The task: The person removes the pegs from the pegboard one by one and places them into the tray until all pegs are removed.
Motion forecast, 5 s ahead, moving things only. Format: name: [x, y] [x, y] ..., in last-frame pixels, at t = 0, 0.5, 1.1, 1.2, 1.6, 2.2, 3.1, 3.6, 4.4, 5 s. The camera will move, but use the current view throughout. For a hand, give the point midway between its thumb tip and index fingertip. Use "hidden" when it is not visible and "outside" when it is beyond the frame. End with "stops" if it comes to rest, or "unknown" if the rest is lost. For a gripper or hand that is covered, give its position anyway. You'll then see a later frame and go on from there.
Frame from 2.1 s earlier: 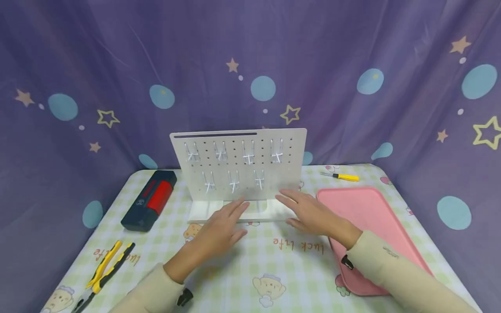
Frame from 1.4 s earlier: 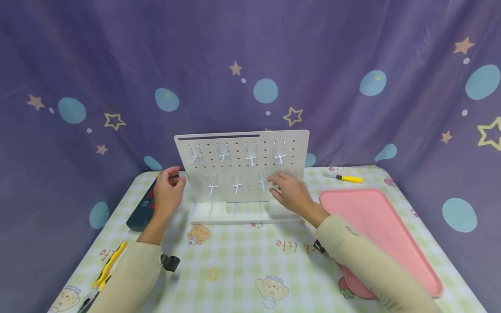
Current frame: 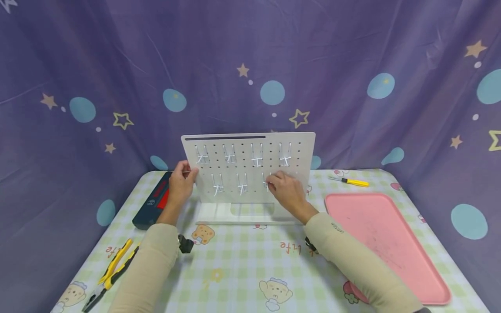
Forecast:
white wire peg hook: [265, 183] [267, 183] [281, 186] [288, 189] [306, 195] [333, 202] [338, 207] stops
right hand: [262, 182] [263, 183] [277, 190] [283, 192] [302, 197] [327, 201] [335, 207] [339, 200] [312, 191] [272, 192]

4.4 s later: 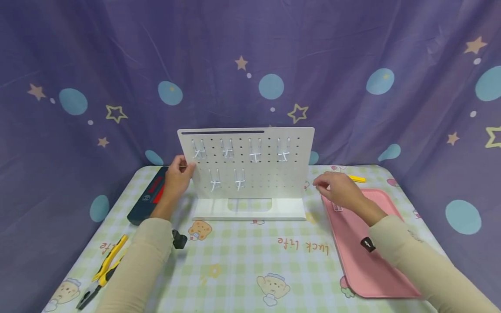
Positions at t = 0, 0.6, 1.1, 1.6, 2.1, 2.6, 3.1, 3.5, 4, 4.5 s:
white wire peg hook: [240, 179] [240, 179] [240, 179] [240, 180] [239, 180] [238, 179] [239, 179] [249, 182] [271, 186] [294, 185]
right hand: [310, 187] [270, 188] [244, 185] [235, 183] [235, 182] [234, 183] [235, 184] [244, 187] [266, 191] [289, 191]

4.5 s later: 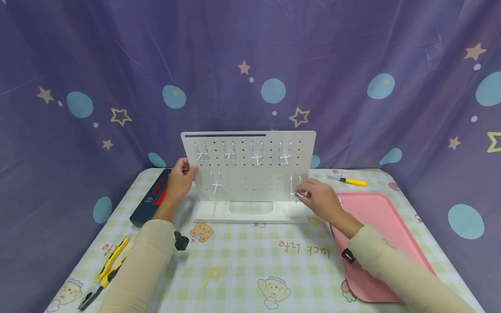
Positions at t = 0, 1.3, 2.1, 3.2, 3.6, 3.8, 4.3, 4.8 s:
white wire peg hook: [296, 188] [352, 186] [352, 207] stops
right hand: [290, 194] [350, 190] [349, 208] [358, 192] [334, 190] [315, 193] [271, 197] [232, 189]

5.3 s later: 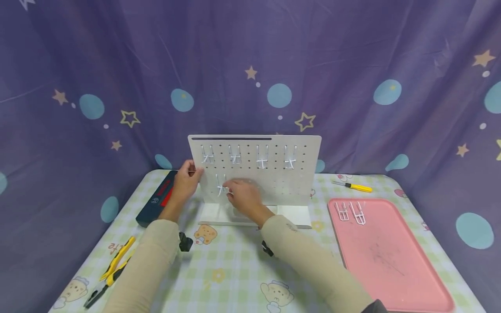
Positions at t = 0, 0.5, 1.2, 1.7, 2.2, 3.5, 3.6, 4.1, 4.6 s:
white wire peg hook: [222, 184] [222, 184] [221, 185] [220, 184] [220, 184] [265, 194] [271, 195] [312, 195] [358, 186]
right hand: [219, 191] [215, 190] [216, 188] [214, 189] [214, 189] [260, 200] [267, 201] [306, 198] [353, 189]

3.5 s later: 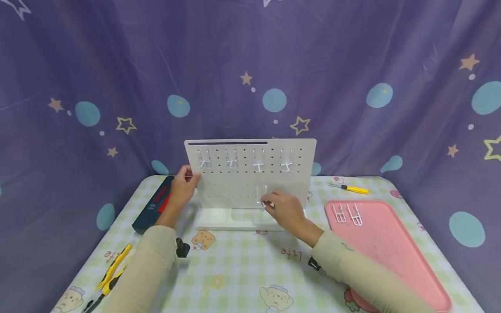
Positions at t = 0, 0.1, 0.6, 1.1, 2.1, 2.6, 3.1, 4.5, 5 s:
white wire peg hook: [262, 197] [269, 198] [308, 197] [353, 187] [370, 214] stops
right hand: [257, 203] [264, 204] [303, 201] [349, 190] [367, 215] [368, 214] [373, 189] [287, 166] [282, 164]

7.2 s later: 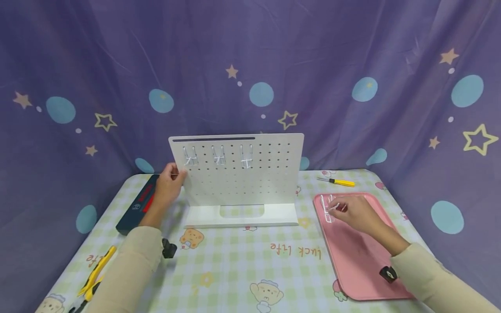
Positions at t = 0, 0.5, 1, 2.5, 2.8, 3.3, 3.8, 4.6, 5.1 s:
white wire peg hook: [328, 210] [334, 226] [335, 235] [338, 233] [338, 233] [338, 233] [338, 233] [338, 233] hidden
right hand: [324, 211] [330, 228] [330, 235] [316, 182] [291, 174] [260, 166] [245, 163] stops

